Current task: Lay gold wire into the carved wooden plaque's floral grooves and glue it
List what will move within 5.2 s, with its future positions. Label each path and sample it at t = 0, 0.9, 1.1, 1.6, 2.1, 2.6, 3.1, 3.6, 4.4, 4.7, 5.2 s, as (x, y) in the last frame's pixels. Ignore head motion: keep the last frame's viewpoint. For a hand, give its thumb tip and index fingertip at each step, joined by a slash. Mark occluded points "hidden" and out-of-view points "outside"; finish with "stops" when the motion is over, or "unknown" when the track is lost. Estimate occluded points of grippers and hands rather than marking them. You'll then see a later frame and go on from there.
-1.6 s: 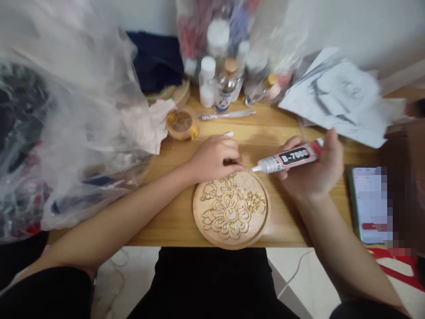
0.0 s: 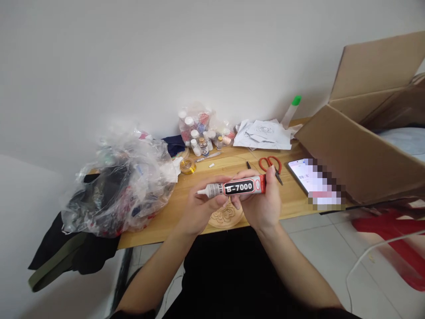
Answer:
B-7000 glue tube: (236, 187) (238, 170) (236, 170) (235, 171) (236, 172) (236, 171) (236, 171) (236, 171) (237, 171) (238, 164) (240, 163)
left hand: (227, 199)/(230, 181) (224, 176)/(225, 178) (224, 177)/(226, 179) (224, 178)/(228, 178) (224, 178)/(228, 178) (224, 178)/(228, 178) (224, 178)/(228, 178) (224, 178)/(228, 178) (224, 178)/(228, 179) (224, 178)/(226, 179) (211, 160)/(215, 167)
right hand: (269, 163)/(235, 181) (240, 157)/(234, 167) (238, 158)/(233, 168) (236, 159)/(232, 168) (236, 159)/(232, 169) (237, 159)/(232, 168) (236, 159)/(233, 168) (237, 158)/(232, 168) (237, 159)/(234, 169) (239, 153)/(235, 164) (242, 149)/(238, 161)

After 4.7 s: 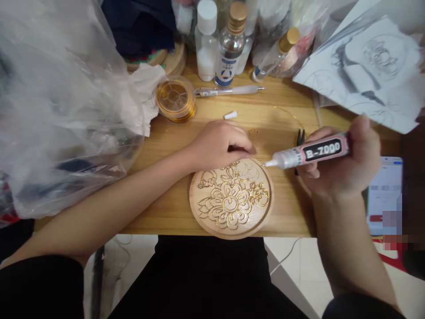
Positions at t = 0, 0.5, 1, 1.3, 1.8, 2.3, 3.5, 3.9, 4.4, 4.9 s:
B-7000 glue tube: (323, 150) (331, 149) (306, 166) (302, 166) (301, 165) (301, 165) (301, 166) stops
left hand: (249, 153)/(253, 157) (247, 109)/(245, 130) (249, 152)/(249, 156) (248, 152)/(247, 157) stops
right hand: (357, 118)/(306, 143) (380, 109)/(324, 139) (300, 147)/(285, 160) (297, 149)/(282, 161) (293, 149)/(280, 160) (293, 149)/(281, 161) (292, 149)/(280, 162) (293, 150)/(279, 162) (288, 151)/(276, 162) (288, 150)/(276, 161)

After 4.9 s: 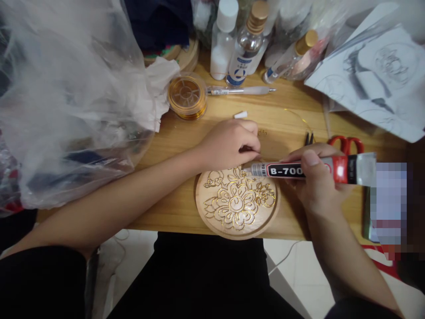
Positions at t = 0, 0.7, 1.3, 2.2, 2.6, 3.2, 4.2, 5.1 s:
B-7000 glue tube: (310, 169) (314, 169) (309, 169) (312, 175) (313, 180) (318, 171) stops
right hand: (301, 153)/(287, 163) (304, 152)/(289, 163) (299, 154)/(286, 164) (301, 160)/(285, 167) (297, 162)/(283, 171) (308, 154)/(293, 165) (312, 153)/(297, 163) (310, 153)/(292, 165)

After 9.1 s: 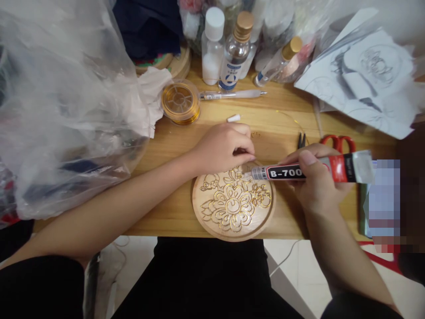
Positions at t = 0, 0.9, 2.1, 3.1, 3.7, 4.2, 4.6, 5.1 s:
B-7000 glue tube: (308, 170) (310, 172) (309, 172) (334, 148) (368, 133) (403, 142) outside outside
left hand: (254, 157)/(251, 159) (254, 157)/(250, 159) (254, 157)/(251, 160) (254, 124)/(250, 131) (234, 117)/(233, 117) unknown
right hand: (300, 152)/(286, 166) (300, 156)/(286, 166) (299, 156)/(288, 169) (351, 115)/(342, 136) (363, 122)/(397, 127) (418, 116)/(394, 129) outside/(413, 132) outside/(417, 137)

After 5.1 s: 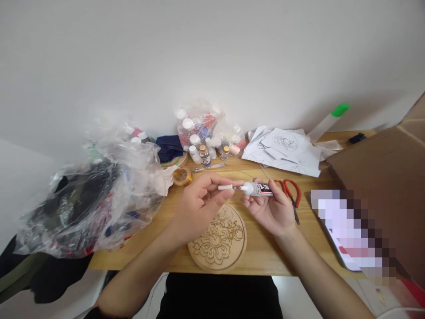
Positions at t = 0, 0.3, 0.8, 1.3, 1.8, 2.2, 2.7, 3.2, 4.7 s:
B-7000 glue tube: (260, 189) (261, 189) (262, 189) (263, 190) (261, 187) (252, 186) (230, 175) stops
left hand: (233, 191)/(232, 187) (233, 192)/(232, 188) (234, 192)/(236, 187) (233, 190)/(238, 185) (224, 185)/(229, 182) (238, 196)/(246, 181) (218, 176)/(219, 172) (214, 178)/(217, 172) (210, 189)/(215, 186)
right hand: (266, 178)/(257, 182) (267, 179)/(257, 182) (268, 178)/(259, 182) (272, 181)/(260, 181) (269, 179)/(259, 180) (257, 180)/(245, 184) (263, 176)/(258, 176) (284, 173)/(283, 175) (255, 189)/(263, 195)

